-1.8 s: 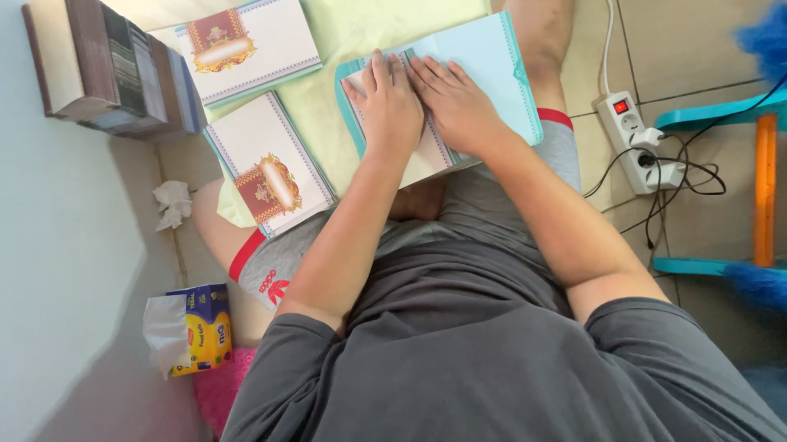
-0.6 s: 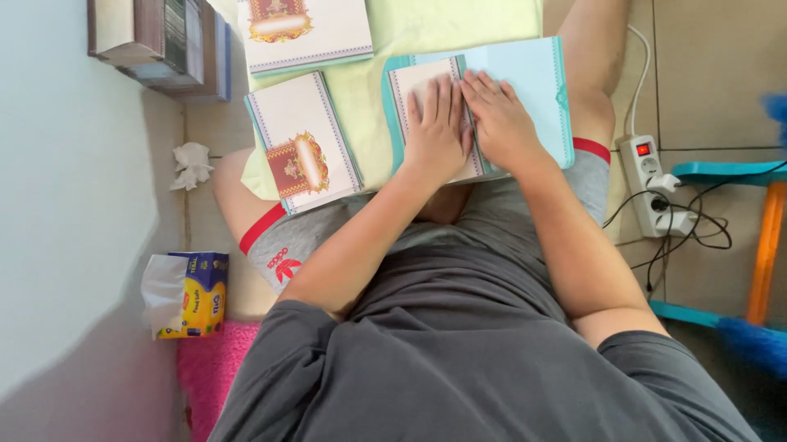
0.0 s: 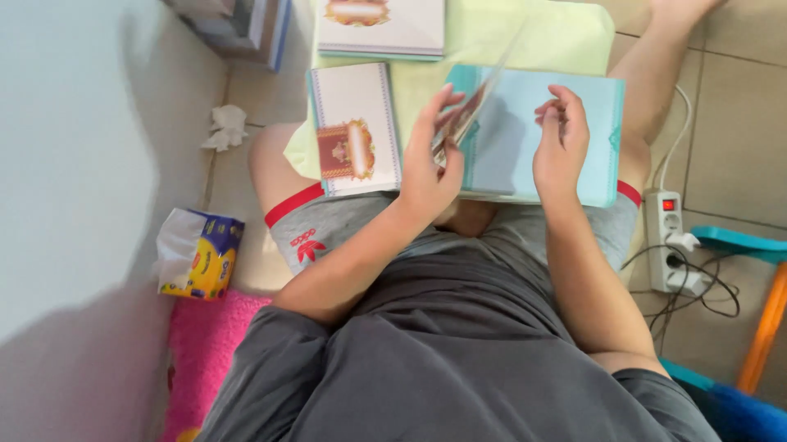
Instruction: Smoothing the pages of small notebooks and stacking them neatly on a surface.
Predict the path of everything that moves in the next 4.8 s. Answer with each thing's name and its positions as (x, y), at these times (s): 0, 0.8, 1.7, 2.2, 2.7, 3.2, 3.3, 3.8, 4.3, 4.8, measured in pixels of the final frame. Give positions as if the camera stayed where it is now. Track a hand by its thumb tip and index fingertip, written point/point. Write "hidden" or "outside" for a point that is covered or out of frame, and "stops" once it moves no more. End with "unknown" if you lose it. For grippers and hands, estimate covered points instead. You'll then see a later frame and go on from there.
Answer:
folded white and teal invitation card: (471, 104) (352, 121) (369, 135) stops
folded white and teal invitation card: (531, 135) (531, 135) (531, 135) (518, 126) (500, 137) stops
left hand: (447, 139)/(445, 84) (354, 141)/(326, 105) (542, 149)/(555, 128) (477, 86)/(506, 75) (530, 135)/(544, 105) (522, 133)/(537, 99) (524, 130)/(533, 95) (528, 129)/(532, 94) (520, 137)/(528, 99) (520, 132)/(531, 96)
right hand: (554, 109)/(548, 85) (381, 140)/(391, 106) (606, 168)/(614, 163) (542, 171)/(541, 158) (530, 184)/(524, 175) (547, 135)/(542, 99) (546, 155)/(539, 121) (548, 106)/(548, 76) (538, 177)/(533, 143) (542, 170)/(535, 135)

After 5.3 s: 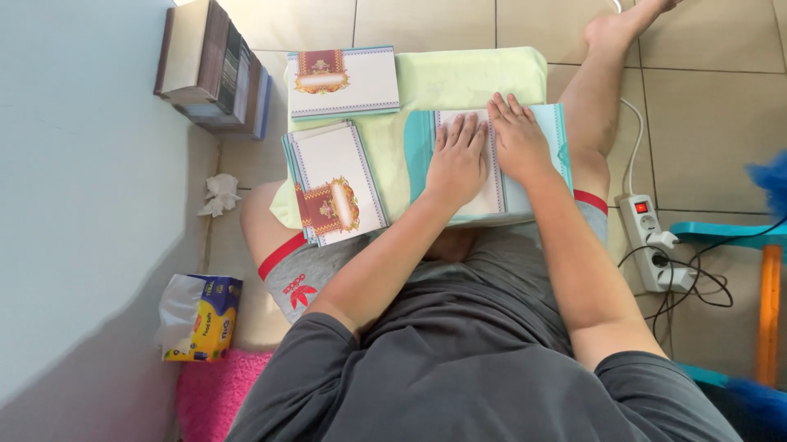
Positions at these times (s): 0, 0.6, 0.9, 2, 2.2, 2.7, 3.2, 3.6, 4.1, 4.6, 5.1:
folded white and teal invitation card: (469, 163) (470, 168) (473, 168) (453, 158) (450, 159) (449, 160) (449, 159) (452, 162) (452, 161) (468, 159) (465, 157)
left hand: (478, 155)/(485, 125) (477, 159)/(481, 129) (483, 161)/(505, 129) (468, 150)/(467, 108) (470, 154)/(468, 123) (470, 155)/(457, 119) (466, 153)/(453, 119) (467, 155)/(457, 120) (458, 151)/(453, 118) (480, 160)/(500, 149) (488, 158)/(486, 157)
right hand: (499, 128)/(489, 102) (509, 209)/(513, 186) (498, 205)/(497, 202) (480, 205)/(479, 179) (486, 169)/(481, 138) (495, 196)/(481, 162) (493, 199)/(481, 168) (485, 140)/(467, 112) (474, 206)/(485, 177) (511, 188)/(505, 161) (516, 175)/(489, 162)

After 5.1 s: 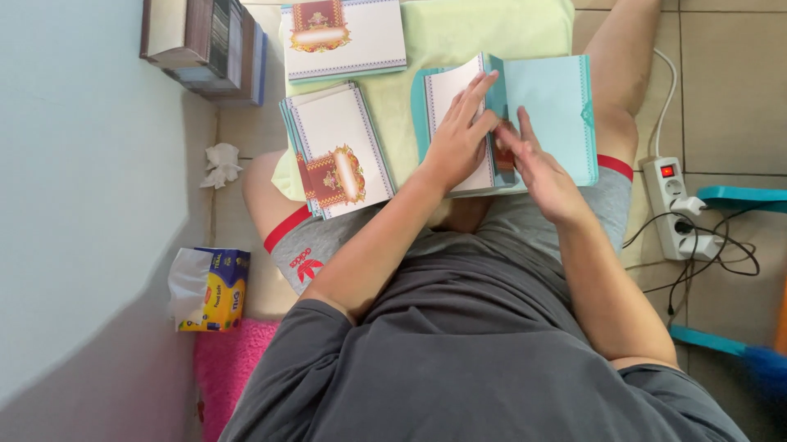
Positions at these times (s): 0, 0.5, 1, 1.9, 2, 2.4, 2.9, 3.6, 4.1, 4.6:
folded white and teal invitation card: (470, 126) (465, 131) (465, 133) (464, 132) (463, 133) (462, 132) (466, 132) (465, 130) (440, 152) (368, 125)
left hand: (494, 126)/(492, 125) (487, 125)/(484, 89) (484, 122)/(474, 88) (483, 123)/(472, 87) (483, 124)/(473, 87) (480, 122)/(467, 88) (478, 119)/(469, 86) (476, 120)/(468, 83) (492, 185)/(490, 155) (359, 161)/(333, 100)
right hand: (525, 145)/(496, 130) (498, 161)/(497, 129) (497, 161)/(496, 124) (495, 146)/(494, 113) (492, 123)/(492, 88) (492, 179)/(497, 140) (490, 132)/(496, 95) (491, 144)/(498, 107) (536, 155)/(532, 127) (519, 163)/(545, 117)

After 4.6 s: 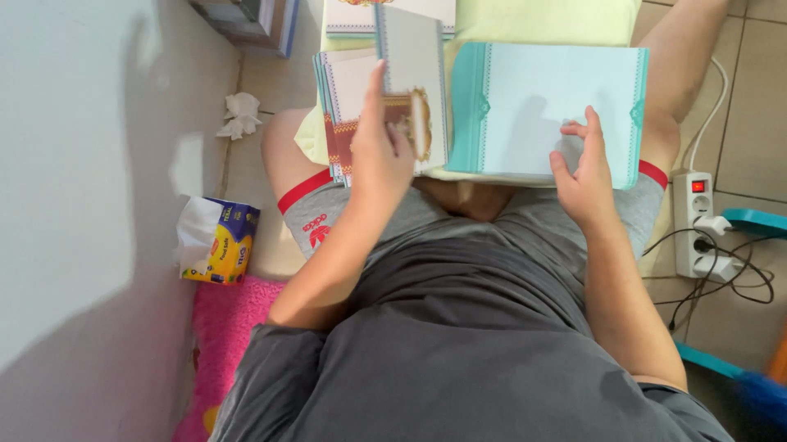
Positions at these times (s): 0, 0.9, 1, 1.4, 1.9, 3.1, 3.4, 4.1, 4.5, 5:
folded white and teal invitation card: (409, 92) (376, 123) stops
folded white and teal invitation card: (547, 113) (541, 117) (537, 117) (543, 118) (552, 112) (513, 121) (513, 126) (512, 125) (513, 125) (525, 123)
left hand: (393, 129)/(379, 60) (559, 146)/(575, 108) (557, 150)/(575, 110) (564, 154)/(580, 114) (564, 111)/(574, 101) (547, 101)/(555, 62) (545, 100)/(552, 64) (542, 97)/(545, 59) (535, 101)/(540, 65) (557, 152)/(576, 125)
right hand: (553, 156)/(591, 111) (603, 141)/(635, 122) (612, 142)/(635, 121) (617, 137)/(643, 112) (557, 161)/(569, 119) (554, 160)/(549, 122) (552, 125)/(555, 90) (552, 130)/(557, 96) (559, 190)/(561, 179) (571, 168)/(576, 144)

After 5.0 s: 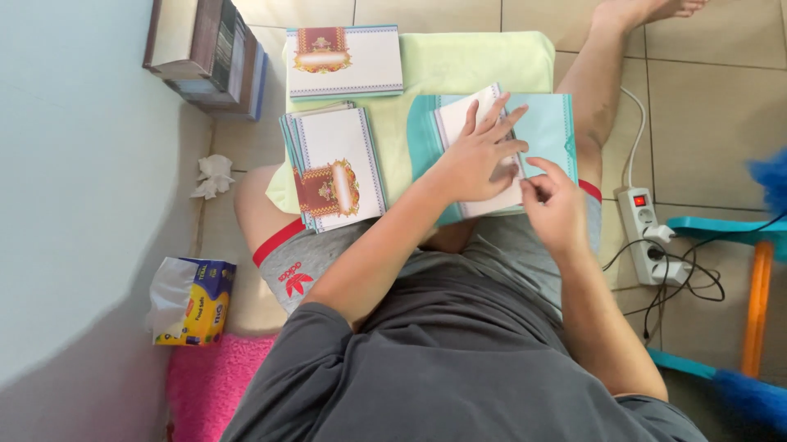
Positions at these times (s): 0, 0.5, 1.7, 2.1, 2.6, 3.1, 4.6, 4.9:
folded white and teal invitation card: (480, 150) (488, 128) (458, 147) (460, 150) (465, 147) (473, 143) (468, 154) (464, 150)
left hand: (511, 172)/(523, 148) (452, 132)/(436, 106) (479, 140)/(467, 104) (476, 140)/(465, 105) (467, 138)/(462, 106) (484, 141)/(503, 132) (481, 141)/(470, 105) (482, 139)/(468, 102)
right hand: (526, 186)/(527, 165) (522, 169)/(526, 158) (508, 178)/(492, 145) (498, 125)/(475, 94) (496, 180)/(500, 159) (517, 168)/(511, 139) (499, 156)/(496, 127) (500, 163)/(495, 136)

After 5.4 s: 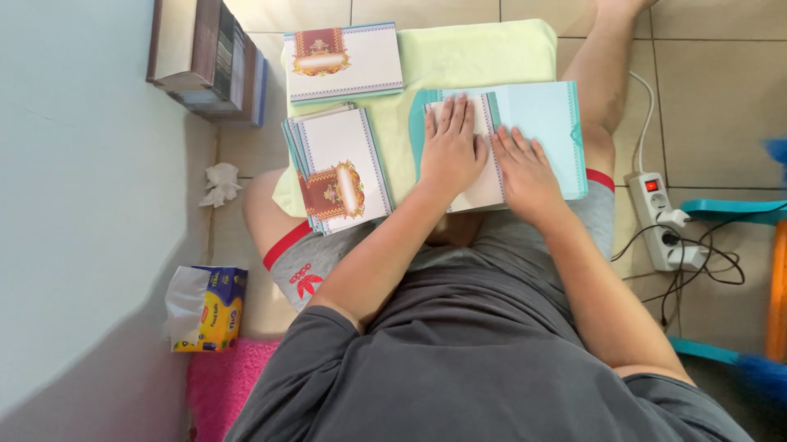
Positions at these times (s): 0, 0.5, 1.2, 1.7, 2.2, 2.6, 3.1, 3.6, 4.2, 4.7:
folded white and teal invitation card: (465, 152) (468, 154) (471, 153) (463, 149) (466, 151) (467, 151) (469, 151) (471, 146) (507, 131) (390, 135)
left hand: (479, 140)/(470, 104) (481, 142)/(472, 104) (482, 141)/(469, 103) (496, 163)/(506, 135) (484, 144)/(484, 109) (483, 141)/(483, 106) (489, 140)/(484, 104) (500, 160)/(500, 121) (479, 170)/(495, 192) (394, 209)/(402, 190)
right hand: (507, 165)/(494, 137) (497, 124)/(487, 95) (446, 1)/outside (519, 130)/(497, 121) (504, 144)/(488, 110) (507, 160)/(494, 129) (503, 120)/(490, 92) (516, 191)/(503, 160) (531, 160)/(504, 157) (426, 173)/(430, 165)

